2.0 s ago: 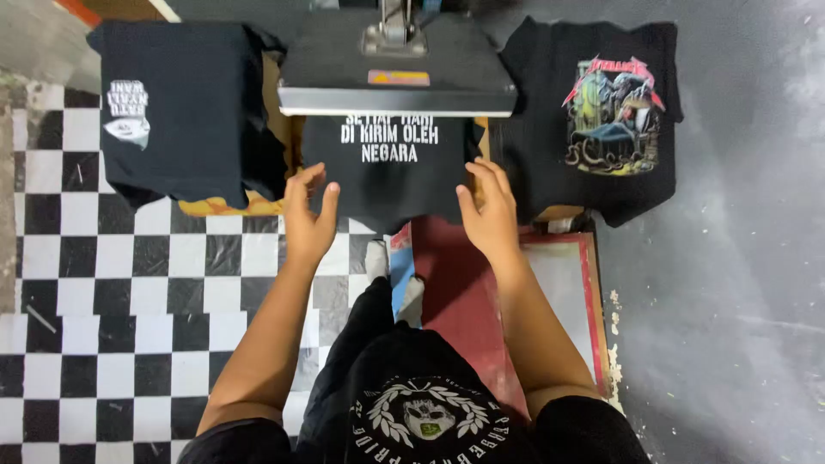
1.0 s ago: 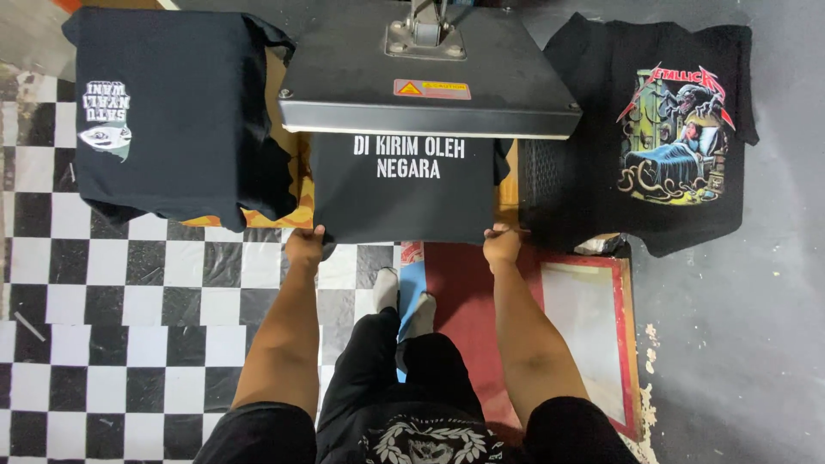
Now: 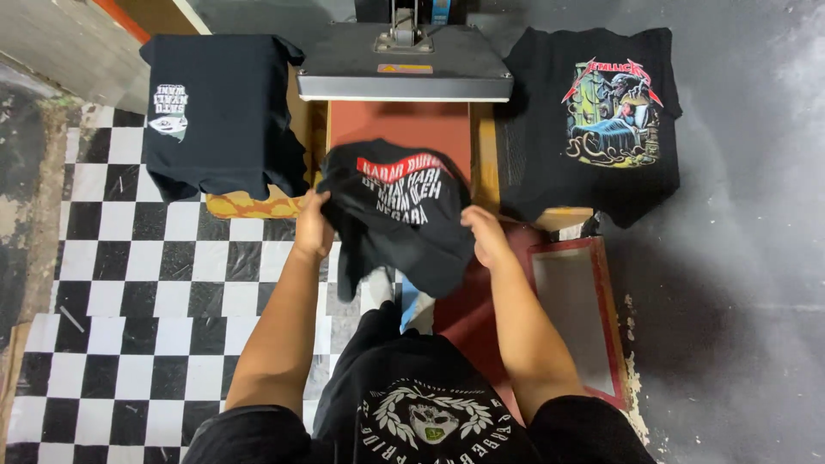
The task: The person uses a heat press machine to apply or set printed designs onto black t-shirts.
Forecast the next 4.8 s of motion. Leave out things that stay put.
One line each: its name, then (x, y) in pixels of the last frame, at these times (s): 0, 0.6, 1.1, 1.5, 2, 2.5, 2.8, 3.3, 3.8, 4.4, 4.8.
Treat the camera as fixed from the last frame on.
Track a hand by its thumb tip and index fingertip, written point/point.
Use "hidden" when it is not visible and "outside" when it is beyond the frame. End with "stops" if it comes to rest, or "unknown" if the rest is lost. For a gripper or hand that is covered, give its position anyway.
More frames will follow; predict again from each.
black t-shirt with red and white slogan: (397, 209) (374, 237) (363, 248) (365, 272) (360, 248) (371, 214) (370, 207) (369, 217) (366, 219) (369, 212) (375, 205)
left hand: (327, 194)/(331, 181) (385, 309)/(381, 310) (355, 189)/(367, 186) (365, 247)/(385, 240) (325, 193)/(331, 191) (269, 174)/(265, 169) (280, 165)/(277, 172) (271, 161)/(274, 164) (271, 162)/(270, 167) (282, 151)/(276, 162) (277, 148)/(270, 150)
right hand: (463, 216)/(464, 220) (390, 202)/(381, 180) (379, 267)/(373, 240) (399, 272)/(388, 199) (396, 260)/(385, 222) (451, 181)/(455, 165) (453, 159)/(455, 155) (446, 177)/(449, 172) (455, 165)/(454, 171) (457, 165)/(457, 170) (470, 149)/(476, 158)

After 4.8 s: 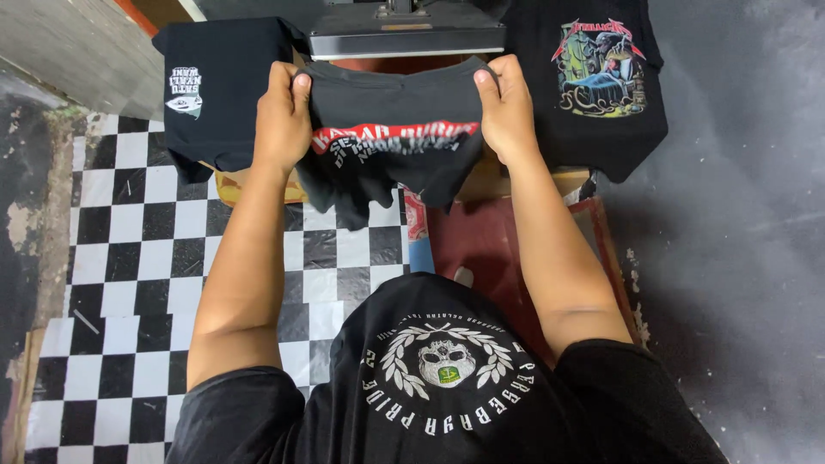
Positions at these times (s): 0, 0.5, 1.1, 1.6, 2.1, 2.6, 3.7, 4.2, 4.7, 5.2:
black t-shirt with red and white slogan: (393, 135) (387, 152) (390, 150) (394, 149) (399, 154) (410, 159) (416, 159) (378, 161) (402, 186) (407, 193)
left hand: (306, 74)/(298, 81) (321, 98)/(295, 96) (334, 129)/(320, 108) (326, 115)/(315, 102) (345, 123)/(333, 105) (332, 112)/(331, 120) (377, 123)/(371, 115) (360, 113)/(347, 103) (357, 130)/(342, 105) (375, 134)/(378, 153)
right hand: (478, 73)/(484, 81) (452, 127)/(461, 114) (444, 131)/(446, 107) (448, 119)/(452, 102) (463, 129)/(471, 112) (468, 135)/(477, 120) (479, 139)/(496, 97) (415, 147)/(416, 153) (408, 154)/(408, 152) (432, 180)/(438, 179)

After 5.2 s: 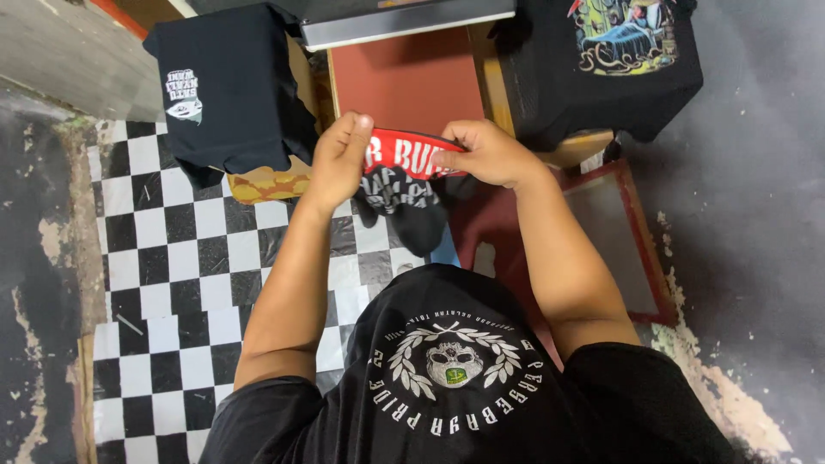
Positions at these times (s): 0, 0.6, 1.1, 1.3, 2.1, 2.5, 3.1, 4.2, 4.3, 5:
black t-shirt with red and white slogan: (407, 178) (403, 184) (407, 176) (414, 169) (404, 173) (401, 179) (402, 183) (439, 170) (441, 165) (417, 153)
left hand: (367, 120)/(373, 139) (388, 141)/(380, 143) (403, 136)/(402, 138) (388, 151)/(381, 152) (352, 131)/(360, 146) (355, 154)/(354, 146) (361, 154)/(356, 156) (377, 172)/(375, 147) (385, 176)/(375, 155) (359, 129)/(352, 123)
right hand: (432, 162)/(439, 160) (446, 157)/(440, 149) (424, 151)/(428, 152) (434, 126)/(434, 130) (438, 142)/(433, 125) (430, 137)/(429, 139) (437, 163)/(442, 150) (493, 136)/(503, 113) (496, 132)/(499, 114) (468, 139)/(474, 122)

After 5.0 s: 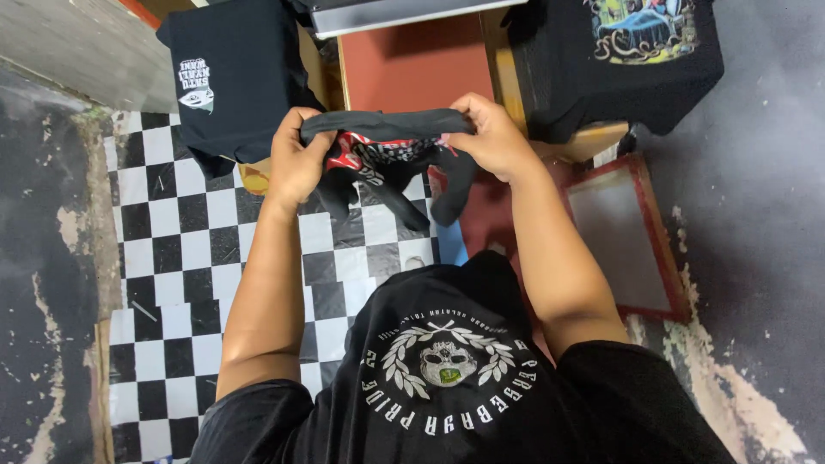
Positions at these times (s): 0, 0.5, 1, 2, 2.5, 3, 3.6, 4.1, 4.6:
black t-shirt with red and white slogan: (391, 155) (403, 179) (390, 170) (386, 142) (394, 144) (393, 139) (399, 153) (388, 147) (396, 154)
left hand: (333, 130)/(326, 123) (392, 153)/(380, 116) (376, 124)/(377, 127) (316, 122)/(305, 107) (334, 157)/(314, 137) (302, 105)/(310, 119) (336, 140)/(326, 127) (311, 116)/(316, 116) (408, 188)/(413, 166)
right hand: (443, 141)/(448, 124) (424, 148)/(420, 115) (407, 157)/(405, 143) (442, 85)/(442, 85) (470, 70)/(468, 66) (483, 73)/(487, 76) (493, 74)/(494, 79) (464, 87)/(465, 85) (403, 133)/(395, 117)

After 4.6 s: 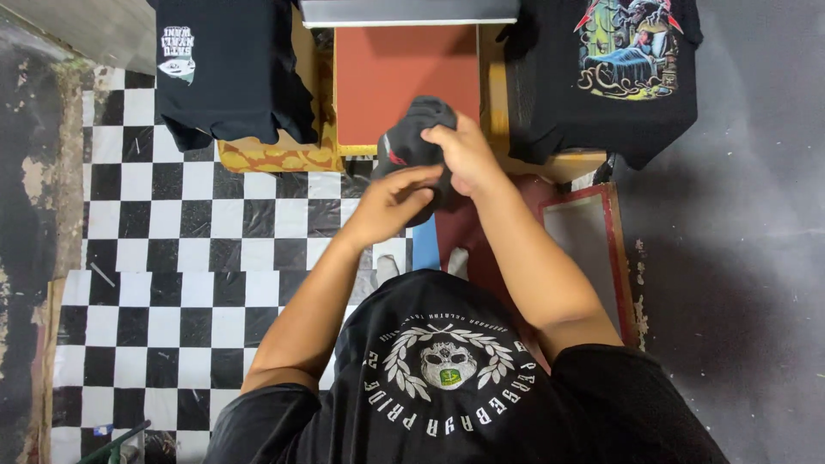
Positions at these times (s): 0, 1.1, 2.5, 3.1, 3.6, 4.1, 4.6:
black t-shirt with red and white slogan: (415, 152) (401, 163) (406, 160) (399, 158) (394, 172) (389, 229) (401, 173)
left hand: (424, 189)/(431, 167) (337, 157)/(328, 139) (328, 119)/(315, 123) (303, 111)/(299, 112) (315, 152)/(297, 138) (295, 213)/(291, 207) (360, 164)/(344, 121)
right hand: (424, 132)/(417, 114) (501, 124)/(492, 113) (499, 104)/(502, 100) (490, 112)/(498, 109) (482, 135)/(489, 130) (487, 225)/(489, 221) (453, 154)/(470, 118)

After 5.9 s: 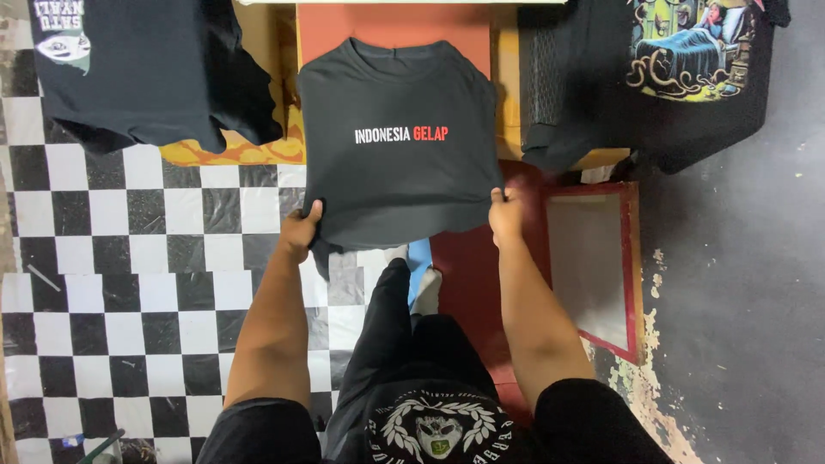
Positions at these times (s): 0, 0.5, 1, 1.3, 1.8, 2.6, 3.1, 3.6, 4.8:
black t-shirt with red and white slogan: (400, 148) (389, 165) (366, 109) (378, 102) (380, 103) (380, 142) (384, 138) (377, 120) outside
left hand: (320, 200)/(317, 210) (296, 202)/(295, 196) (253, 120)/(232, 76) (315, 128)/(306, 124) (280, 154)/(287, 162) (285, 218)/(263, 218) (322, 208)/(309, 207) (311, 157)/(296, 153) (322, 41)/outside
right hand: (494, 188)/(496, 191) (471, 188)/(469, 175) (480, 75)/(485, 33) (453, 98)/(482, 81) (477, 132)/(479, 135) (476, 207)/(496, 205) (456, 202)/(464, 201) (454, 149)/(473, 144) (387, 17)/outside

